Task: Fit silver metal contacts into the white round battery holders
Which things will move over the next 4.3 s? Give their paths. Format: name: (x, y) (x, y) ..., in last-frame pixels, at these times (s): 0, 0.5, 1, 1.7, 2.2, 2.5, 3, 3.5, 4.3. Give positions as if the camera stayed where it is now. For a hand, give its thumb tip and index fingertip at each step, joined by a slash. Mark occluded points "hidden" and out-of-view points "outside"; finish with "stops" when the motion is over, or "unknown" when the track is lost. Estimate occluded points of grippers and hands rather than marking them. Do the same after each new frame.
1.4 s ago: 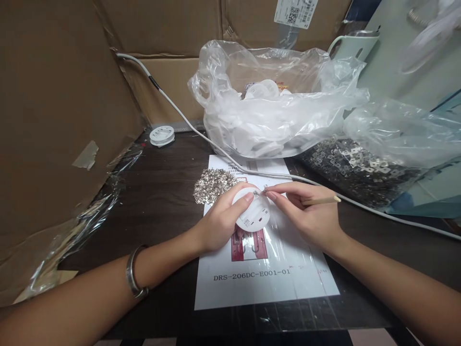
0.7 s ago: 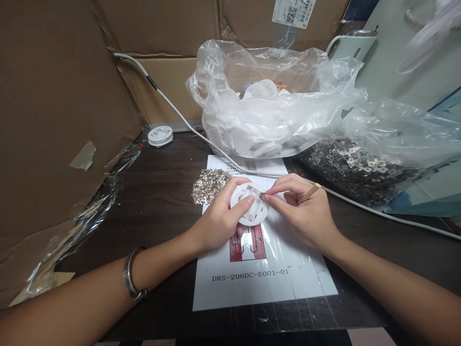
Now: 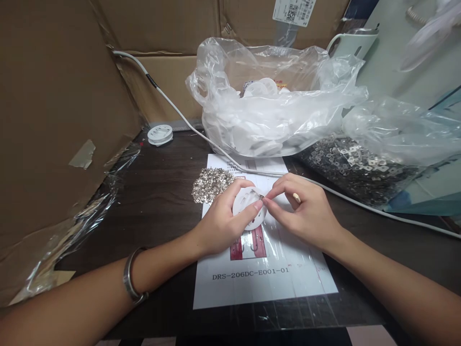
thin wooden stick: (296, 198) (300, 194) (300, 191) (299, 188) (298, 182) (299, 197) (302, 195) (299, 190) (296, 192)
left hand: (261, 200)/(257, 196) (258, 192)/(255, 195) (255, 189)/(253, 196) (252, 186)/(254, 196) (252, 186)/(254, 195) (253, 188)/(254, 196) (254, 190)/(258, 189) (258, 196)/(257, 194) (259, 200)/(259, 199)
right hand: (266, 200)/(268, 205) (267, 197)/(268, 202) (264, 196)/(267, 201) (264, 194)/(268, 200) (265, 194)/(269, 201) (265, 199)/(268, 203) (266, 198)/(270, 202) (260, 201)/(266, 203) (257, 203)/(268, 207)

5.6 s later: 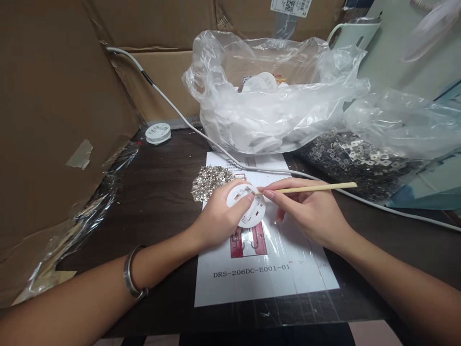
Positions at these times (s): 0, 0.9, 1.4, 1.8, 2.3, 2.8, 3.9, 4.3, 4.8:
white round battery holder: (246, 206) (245, 207) (245, 204) (245, 204) (245, 205) (260, 208) (260, 202) (264, 213) (264, 215)
thin wooden stick: (308, 188) (309, 186) (306, 188) (303, 192) (304, 197) (322, 183) (320, 183) (315, 184) (314, 184)
left hand: (256, 195)/(257, 198) (255, 198)/(256, 199) (254, 196)/(256, 198) (254, 197)/(256, 198) (256, 198)/(256, 198) (265, 209)/(262, 191) (265, 217)/(263, 203) (267, 229)/(267, 212) (266, 225)/(267, 212)
right hand: (263, 194)/(261, 196) (267, 192)/(267, 200) (265, 195)/(262, 201) (264, 197)/(260, 202) (262, 200)/(257, 202) (278, 176)/(271, 181) (283, 173)/(267, 178) (277, 183)/(265, 195) (275, 190)/(263, 198)

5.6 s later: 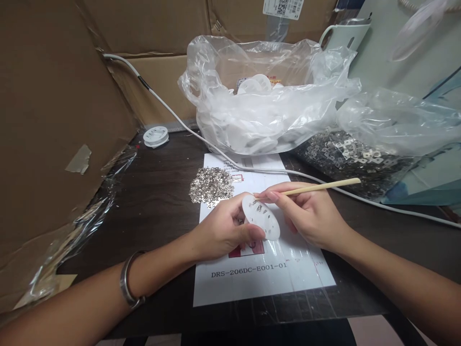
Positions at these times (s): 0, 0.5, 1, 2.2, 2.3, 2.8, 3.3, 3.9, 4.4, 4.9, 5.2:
white round battery holder: (261, 217) (262, 219) (259, 217) (262, 216) (262, 216) (263, 217) (256, 205) (250, 214) (250, 215) (255, 199) (256, 198)
thin wooden stick: (308, 188) (309, 186) (310, 189) (316, 188) (316, 189) (312, 190) (343, 186) (310, 206) (308, 210) (314, 215) (307, 212)
left hand: (267, 231)/(265, 217) (266, 230)/(266, 218) (265, 228)/(267, 215) (270, 234)/(268, 208) (269, 231)/(269, 208) (274, 231)/(270, 212) (266, 218)/(261, 190) (254, 200)/(265, 194) (250, 197)/(264, 197) (255, 201)/(258, 207) (264, 209)/(260, 188)
right hand: (267, 193)/(259, 205) (271, 195)/(262, 208) (267, 198)/(262, 212) (274, 194)/(262, 199) (273, 196)/(261, 201) (269, 196)/(259, 204) (294, 172)/(276, 174) (262, 205)/(256, 196) (263, 204)/(253, 198) (270, 201)/(263, 188) (280, 202)/(268, 198)

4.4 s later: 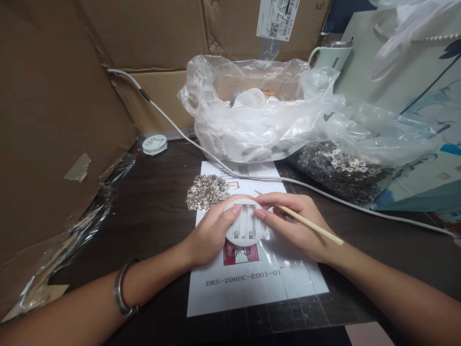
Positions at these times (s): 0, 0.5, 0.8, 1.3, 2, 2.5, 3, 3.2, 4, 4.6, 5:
white round battery holder: (244, 222) (249, 207) (250, 205) (241, 202) (241, 198) (237, 199) (236, 202) (237, 201) (237, 201) (239, 203) (241, 211)
thin wooden stick: (299, 217) (304, 222) (297, 219) (282, 200) (269, 201) (268, 205) (266, 204) (268, 202) (264, 203) (288, 216) (262, 226)
left hand: (244, 204)/(259, 204) (249, 208)/(252, 214) (257, 216)/(254, 195) (254, 216)/(243, 185) (254, 214)/(245, 185) (256, 216)/(240, 181) (255, 216)/(242, 184) (255, 217)/(242, 183) (254, 216)/(240, 182) (253, 220)/(244, 186) (252, 224)/(251, 194)
right hand: (257, 212)/(247, 205) (263, 208)/(256, 196) (273, 210)/(260, 206) (282, 203)/(266, 165) (264, 198)/(274, 203) (263, 203)/(273, 206) (256, 207)/(271, 209) (255, 205)/(270, 209) (253, 208)/(272, 210) (272, 180)/(283, 218) (252, 209)/(257, 216)

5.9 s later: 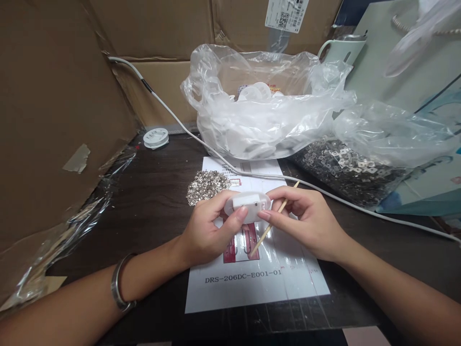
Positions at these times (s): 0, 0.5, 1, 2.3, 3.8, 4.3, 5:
white round battery holder: (248, 207) (246, 208) (257, 192) (250, 202) (146, 124) (153, 130) (149, 131)
thin wooden stick: (275, 218) (275, 219) (300, 198) (271, 205) (369, 196) hidden hidden
left hand: (244, 209)/(246, 213) (244, 210)/(244, 213) (251, 213)/(249, 177) (263, 239)/(252, 179) (152, 120)/(156, 125) (148, 122)/(144, 128) (219, 210)/(230, 179)
right hand: (258, 215)/(258, 209) (258, 216)/(254, 211) (274, 202)/(268, 197) (268, 194)/(267, 196) (355, 167)/(334, 184) (261, 122)/(265, 111) (284, 69)/(273, 55)

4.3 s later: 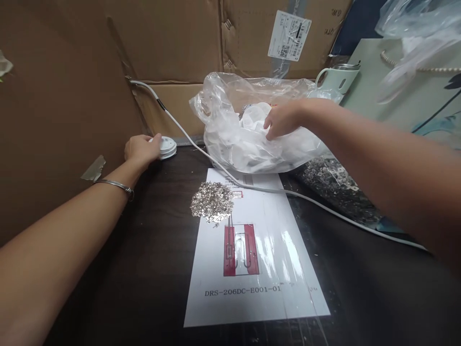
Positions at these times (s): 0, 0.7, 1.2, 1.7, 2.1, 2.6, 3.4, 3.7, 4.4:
thin wooden stick: hidden hidden (307, 69) (283, 203) (245, 188) (248, 186) (291, 222) (293, 219) (286, 206)
white round battery holder: hidden hidden (289, 115) (240, 178) (204, 181) (206, 184) (239, 208) (240, 216) (239, 222)
small silver metal contact: hidden hidden hidden hidden hidden (231, 204) (260, 200) (265, 195) (255, 201)
left hand: (160, 136)/(156, 141) (221, 222)/(234, 193) (227, 205)/(236, 186) (218, 170)/(250, 196) (202, 173)/(215, 177) (204, 176)/(215, 177) (251, 229)/(242, 192) (236, 217)/(255, 216) (229, 203)/(252, 223)
right hand: (264, 139)/(267, 128) (284, 96)/(275, 83) (291, 99)/(281, 101) (241, 199)/(220, 193) (232, 210)/(229, 213) (236, 205)/(234, 211) (262, 200)/(258, 199) (266, 195)/(262, 199) (260, 206)/(251, 200)

